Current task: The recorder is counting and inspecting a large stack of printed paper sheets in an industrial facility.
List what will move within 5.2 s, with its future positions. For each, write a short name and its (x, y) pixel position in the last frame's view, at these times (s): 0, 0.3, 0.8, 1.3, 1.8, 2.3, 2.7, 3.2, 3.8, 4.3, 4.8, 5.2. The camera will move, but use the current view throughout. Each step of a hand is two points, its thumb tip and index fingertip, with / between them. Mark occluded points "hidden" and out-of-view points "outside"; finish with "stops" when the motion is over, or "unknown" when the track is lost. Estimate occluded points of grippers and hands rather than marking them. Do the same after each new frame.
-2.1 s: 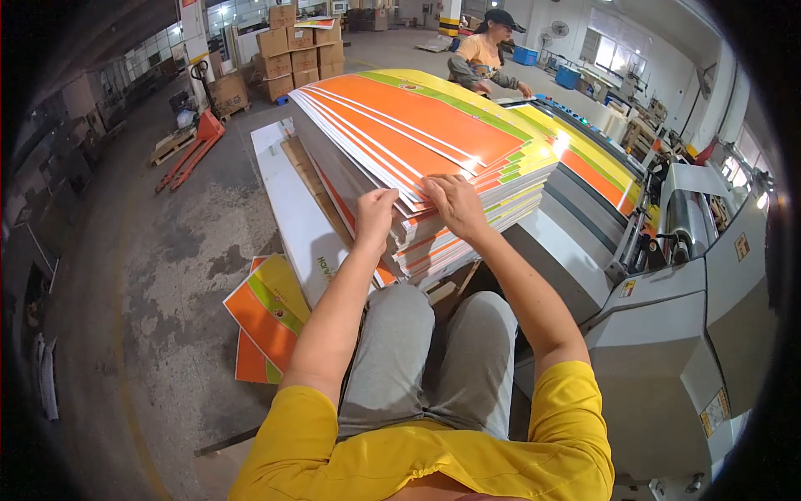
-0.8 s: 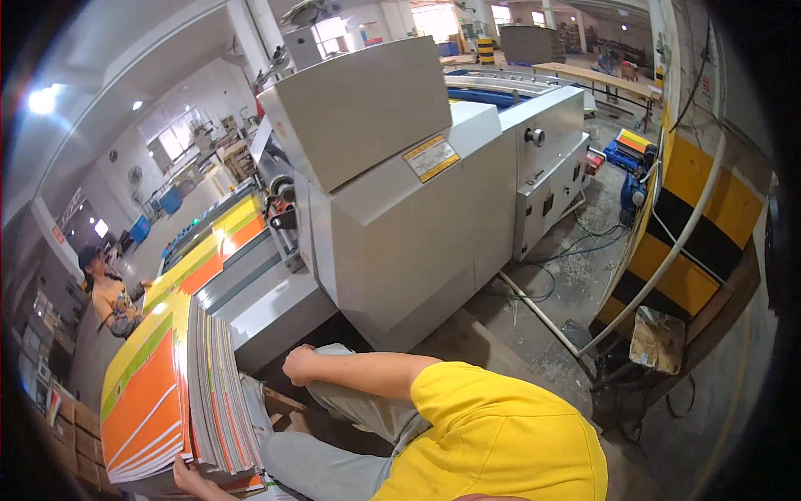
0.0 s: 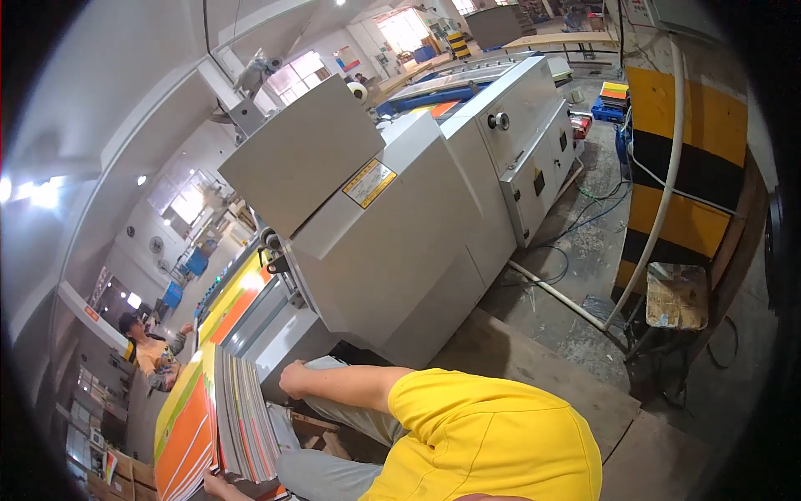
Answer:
bunch of orange, green and yellow printed sheets: (185, 432) (192, 415) (190, 430) (187, 436) (183, 436) (178, 442) (181, 445) (180, 447) (184, 428) (177, 422) (180, 446) (184, 454)
left hand: (200, 466)/(206, 467) (204, 450)/(208, 451) (206, 462)/(209, 463) (221, 470)/(228, 469) (223, 464)/(231, 471) (222, 466)/(231, 468) (219, 467)/(226, 464) (224, 475)/(222, 477) (224, 473)/(222, 476) (217, 473)/(221, 477) (227, 469)/(232, 468) (227, 467)/(223, 461)
right hand: (296, 392)/(294, 387) (301, 388)/(298, 381) (304, 398)/(299, 391) (315, 417)/(318, 409) (221, 455)/(220, 447) (227, 459)/(224, 455) (228, 461)/(221, 460) (224, 457)/(229, 452) (225, 466)/(217, 463) (197, 455)/(198, 455) (221, 453)/(217, 454) (228, 450)/(217, 450)

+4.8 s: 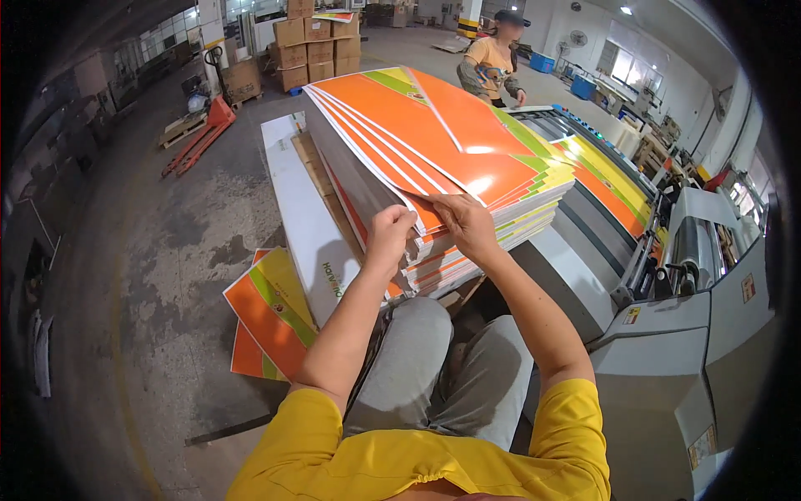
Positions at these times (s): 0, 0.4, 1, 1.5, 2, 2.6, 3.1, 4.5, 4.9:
bunch of orange, green and yellow printed sheets: (428, 135) (415, 138) (417, 136) (430, 136) (426, 134) (429, 129) (454, 113) (432, 129) (435, 114)
left hand: (413, 211)/(416, 219) (415, 208)/(422, 199) (415, 217)/(398, 197) (408, 218)/(410, 212) (421, 248)/(422, 234) (428, 233)/(423, 231) (432, 220)/(429, 211) (411, 204)/(408, 194) (417, 207)/(411, 196)
right hand: (439, 206)/(433, 196) (441, 209)/(436, 190) (450, 210)/(443, 195) (446, 190)/(446, 187) (447, 190)/(447, 191) (452, 197)/(448, 189) (480, 152)/(472, 153) (446, 196)/(454, 193) (488, 136)/(465, 149)

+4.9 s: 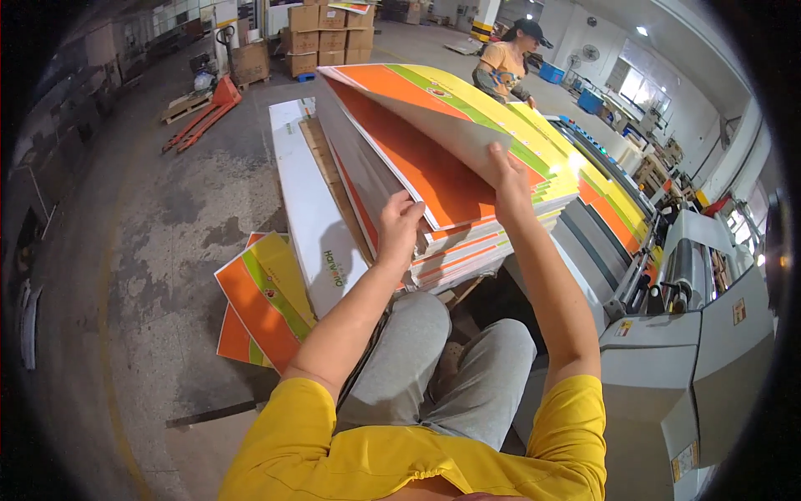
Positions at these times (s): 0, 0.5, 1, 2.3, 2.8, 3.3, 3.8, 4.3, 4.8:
bunch of orange, green and yellow printed sheets: (451, 113) (445, 129) (439, 129) (447, 130) (429, 117) (409, 122) (411, 118) (398, 126) (407, 125)
left hand: (424, 202)/(418, 190) (415, 197)/(418, 189) (420, 199)/(423, 186) (438, 207)/(440, 215) (452, 193)/(454, 192) (450, 193)/(452, 194) (461, 172)/(455, 171) (449, 179)/(450, 179) (446, 185)/(445, 196)
right hand: (502, 140)/(477, 150) (460, 212)/(440, 187) (442, 205)/(448, 200) (458, 194)/(448, 181) (507, 142)/(496, 145) (470, 187)/(463, 178) (483, 183)/(473, 170) (462, 182)/(463, 176) (455, 187)/(459, 184)

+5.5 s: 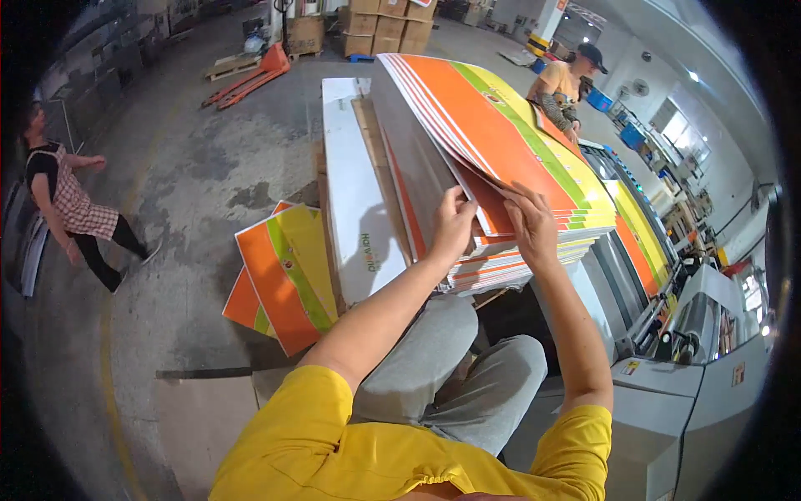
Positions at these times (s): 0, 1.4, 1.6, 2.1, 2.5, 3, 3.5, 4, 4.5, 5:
bunch of orange, green and yellow printed sheets: (501, 138) (506, 142) (504, 140) (498, 136) (506, 139) (507, 134) (513, 146) (524, 157) (517, 149) (518, 149)
left hand: (475, 201)/(467, 190) (470, 203)/(461, 185) (469, 202)/(458, 185) (476, 198)/(479, 215) (480, 212)/(482, 221) (483, 200)/(486, 203) (478, 203)/(481, 216) (472, 201)/(473, 206) (432, 168)/(435, 169) (443, 173)/(444, 175)
right hand: (510, 203)/(509, 191) (490, 215)/(499, 209) (495, 212)/(502, 207) (511, 191)/(514, 183) (508, 207)/(506, 198) (510, 197)/(512, 186) (494, 235)/(496, 213) (517, 304)/(516, 302) (545, 443)/(560, 427) outside

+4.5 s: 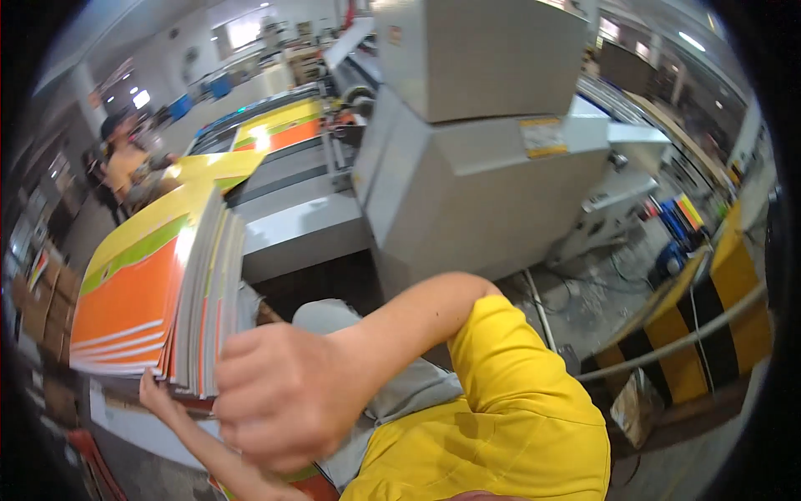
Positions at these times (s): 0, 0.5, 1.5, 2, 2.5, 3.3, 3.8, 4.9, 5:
left hand: (147, 367)/(150, 362) (152, 357)/(154, 356) (151, 354)/(154, 352) (150, 352)/(157, 355) (140, 348)/(144, 343) (141, 345)/(146, 344) (141, 346)/(148, 346) (150, 350)/(154, 350) (150, 349)/(154, 350)
right hand: (256, 451)/(248, 428) outside outside (293, 319)/(300, 310) (284, 324)/(288, 317) (289, 319)/(293, 314) (288, 318)/(295, 313) (297, 313)/(303, 310) (298, 314)/(305, 310)

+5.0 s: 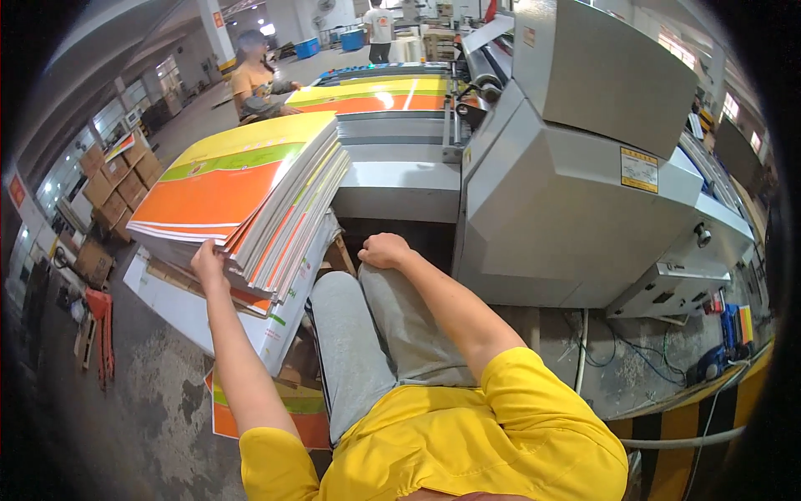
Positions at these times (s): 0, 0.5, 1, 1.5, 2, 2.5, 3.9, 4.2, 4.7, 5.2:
bunch of orange, green and yellow printed sheets: (228, 178) (228, 181) (224, 189) (228, 182) (230, 180) (214, 187) (197, 192) (203, 185) (213, 170) (224, 185)
left hand: (209, 237)/(213, 239) (209, 238)/(214, 239) (210, 238)/(216, 238) (209, 239)/(213, 238) (210, 239)/(216, 239) (216, 237)/(225, 239) (223, 246)/(218, 240) (223, 246)/(219, 241) (218, 252)/(206, 253) (215, 255)/(212, 249)
right hand: (363, 254)/(370, 255) (361, 253)/(370, 254) (363, 253)/(370, 255) (362, 253)/(371, 255) (365, 253)/(372, 255) (362, 253)/(372, 255) (228, 235)/(237, 240) (230, 226)/(238, 232) (215, 211)/(224, 209) (232, 245)/(240, 239)

